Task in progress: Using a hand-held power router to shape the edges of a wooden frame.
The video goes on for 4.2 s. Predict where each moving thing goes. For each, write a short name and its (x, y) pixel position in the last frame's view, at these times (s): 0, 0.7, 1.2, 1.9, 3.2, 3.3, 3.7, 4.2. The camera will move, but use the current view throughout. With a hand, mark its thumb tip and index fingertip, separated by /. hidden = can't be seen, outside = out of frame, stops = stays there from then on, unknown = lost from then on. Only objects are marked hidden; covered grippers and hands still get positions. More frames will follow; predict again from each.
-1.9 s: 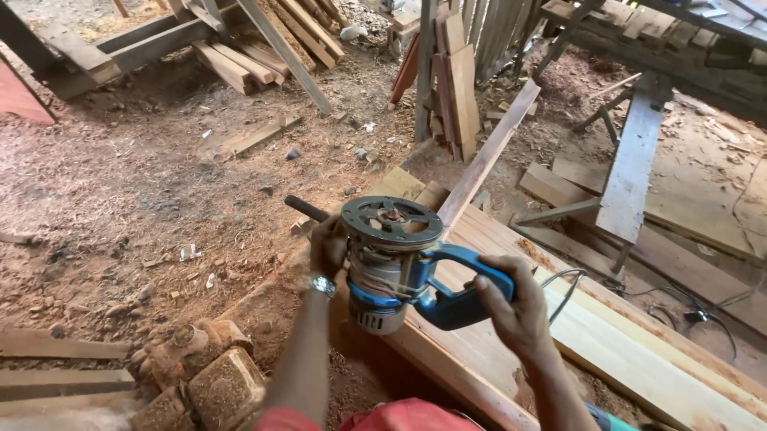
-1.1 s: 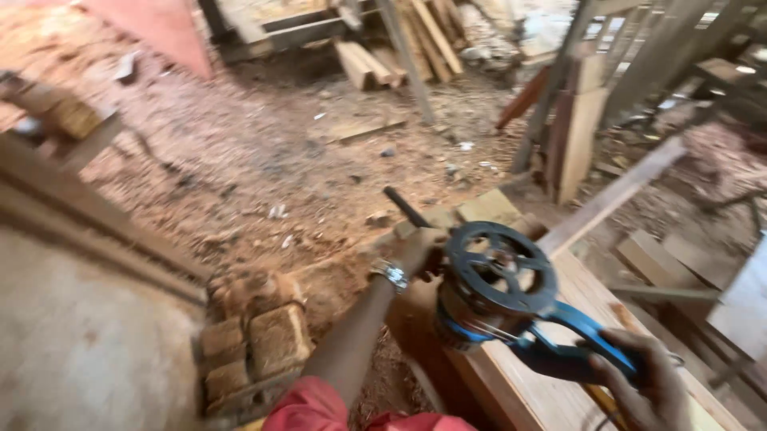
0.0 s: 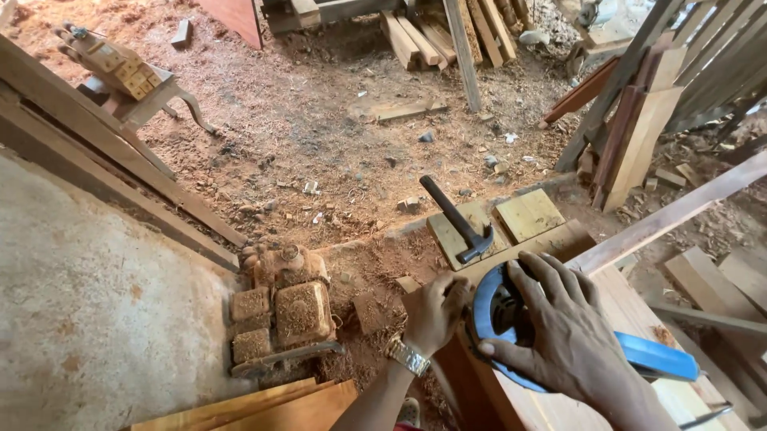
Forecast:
blue hand-held power router: (527, 329) (526, 328) (526, 331) (527, 327) (492, 304) (488, 301) (501, 292) (549, 382)
left hand: (471, 287)/(467, 298) (473, 304)/(463, 290) (469, 291)/(466, 296) (461, 288)/(457, 305) (437, 273)/(439, 276) (435, 269)/(439, 273) (469, 240)/(468, 255) (485, 279)/(502, 286)
right hand: (482, 348)/(516, 261) (485, 347)/(524, 264) (489, 346)/(523, 263) (489, 345)/(524, 263) (550, 375)/(553, 342) (547, 373)/(550, 341) (567, 349)/(557, 328) outside

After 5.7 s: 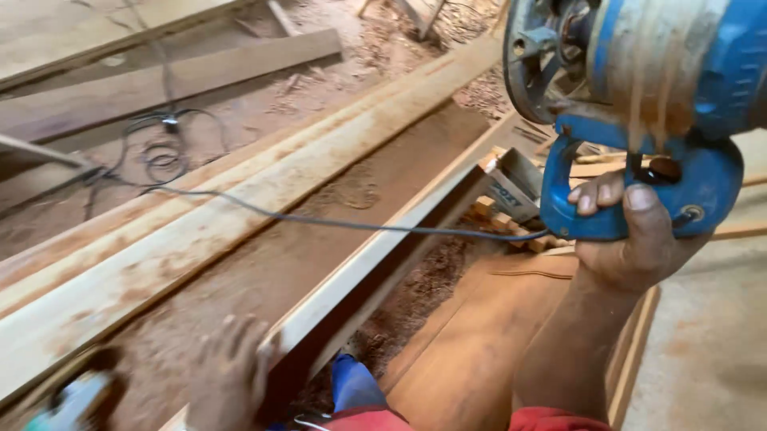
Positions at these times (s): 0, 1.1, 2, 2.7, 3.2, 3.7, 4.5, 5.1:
blue hand-held power router: (665, 78) (763, 156) outside (740, 39) (671, 8) outside outside outside
left hand: (267, 349)/(260, 325) (364, 260)/(354, 238) unknown
right hand: (632, 192)/(652, 163) (712, 235)/(739, 221) (722, 138)/(744, 128) (700, 88)/(713, 86) (639, 59)/(652, 56) (641, 44)/(647, 41) (636, 22)/(673, 19) (629, 36)/(662, 31)

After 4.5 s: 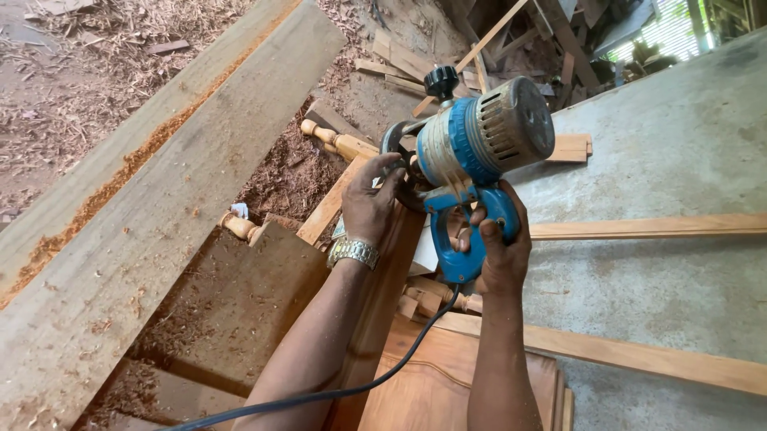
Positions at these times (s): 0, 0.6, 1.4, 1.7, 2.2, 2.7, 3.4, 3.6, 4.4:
right hand: (483, 222)/(499, 181) (472, 219)/(490, 187) (469, 221)/(478, 201) (468, 223)/(476, 197) (472, 223)/(478, 200) (468, 226)/(469, 207) (478, 225)/(483, 208) (477, 225)/(483, 204) (470, 227)/(471, 208)

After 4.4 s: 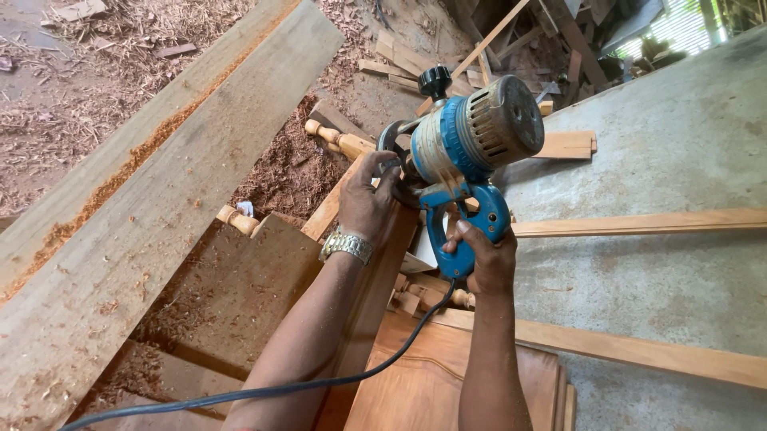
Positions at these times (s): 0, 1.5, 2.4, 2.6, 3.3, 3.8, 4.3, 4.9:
blue hand-held power router: (457, 147) (445, 161) (429, 167) (425, 169) (413, 171) (407, 173) (401, 172) (393, 174)
left hand: (397, 170)/(393, 157) (387, 183)/(381, 170) (374, 193)/(369, 178) (369, 196)/(364, 180) (360, 200)/(354, 186) (355, 202)/(348, 188) (350, 204)/(342, 188) (342, 208)/(335, 193)
right hand: (462, 224)/(464, 205) (452, 239)/(454, 221) (442, 245)/(445, 226) (438, 247)/(442, 227) (430, 249)/(429, 234) (425, 248)/(425, 236) (420, 247)/(420, 232) (416, 248)/(417, 228)

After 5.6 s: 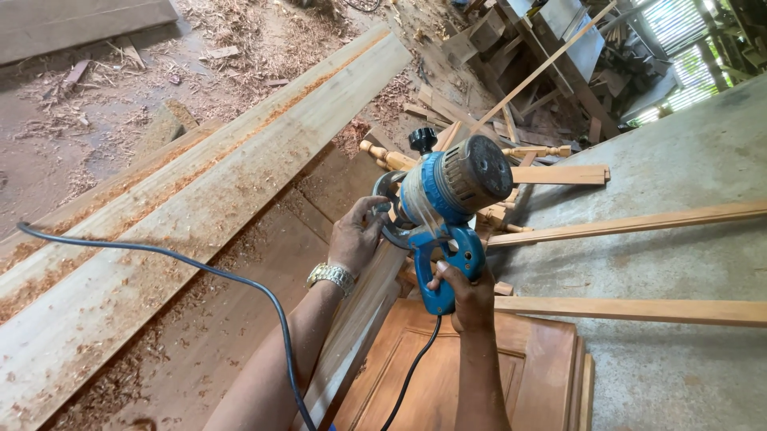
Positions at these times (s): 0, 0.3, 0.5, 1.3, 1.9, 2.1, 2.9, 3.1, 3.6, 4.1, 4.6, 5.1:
blue hand-held power router: (437, 194) (438, 195) (436, 194) (433, 194) (430, 192) (430, 193) (430, 200) (427, 200) (428, 196) (423, 196) stops
left hand: (385, 216)/(384, 201) (385, 217)/(384, 201) (385, 217)/(382, 201) (381, 217)/(378, 200) (379, 217)/(376, 201) (378, 216)/(375, 200) (378, 225)/(375, 208) (376, 225)/(373, 208) (377, 223)/(372, 206) (375, 225)/(370, 209) stops
right hand: (442, 264)/(447, 247) (442, 263)/(447, 245) (441, 263)/(445, 246) (437, 262)/(443, 245) (435, 262)/(437, 248) (433, 261)/(433, 248) (432, 271)/(436, 251) (430, 270)/(433, 250) (431, 268)/(435, 244) (429, 267)/(434, 241) stops

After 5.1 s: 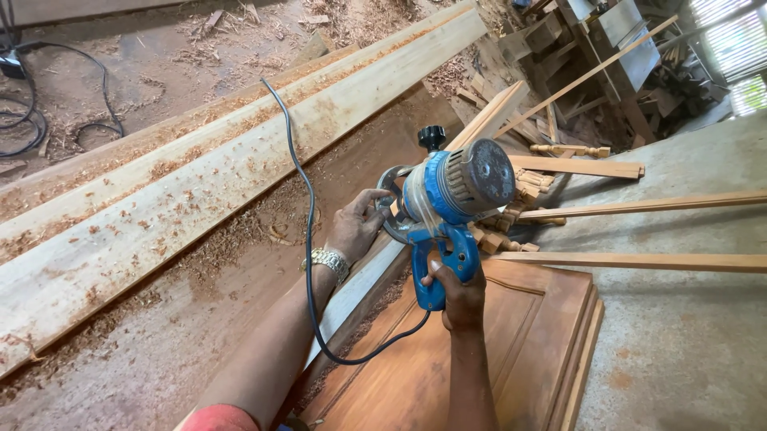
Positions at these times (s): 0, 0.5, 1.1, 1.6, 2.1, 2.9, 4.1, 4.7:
blue hand-held power router: (441, 193) (439, 194) (435, 191) (435, 195) (436, 199) (441, 204) (439, 209) (410, 218)
left hand: (389, 212)/(387, 197) (385, 215)/(383, 198) (382, 213)/(382, 197) (382, 214)/(381, 198) (383, 215)/(383, 201) (388, 218)/(386, 204) (386, 225)/(382, 209) (353, 237)/(350, 219)
right hand: (434, 262)/(445, 234) (433, 264)/(442, 236) (430, 261)/(439, 230) (429, 263)/(439, 232) (429, 268)/(440, 238) (432, 272)/(443, 241) (432, 277)/(440, 254) (407, 294)/(418, 258)

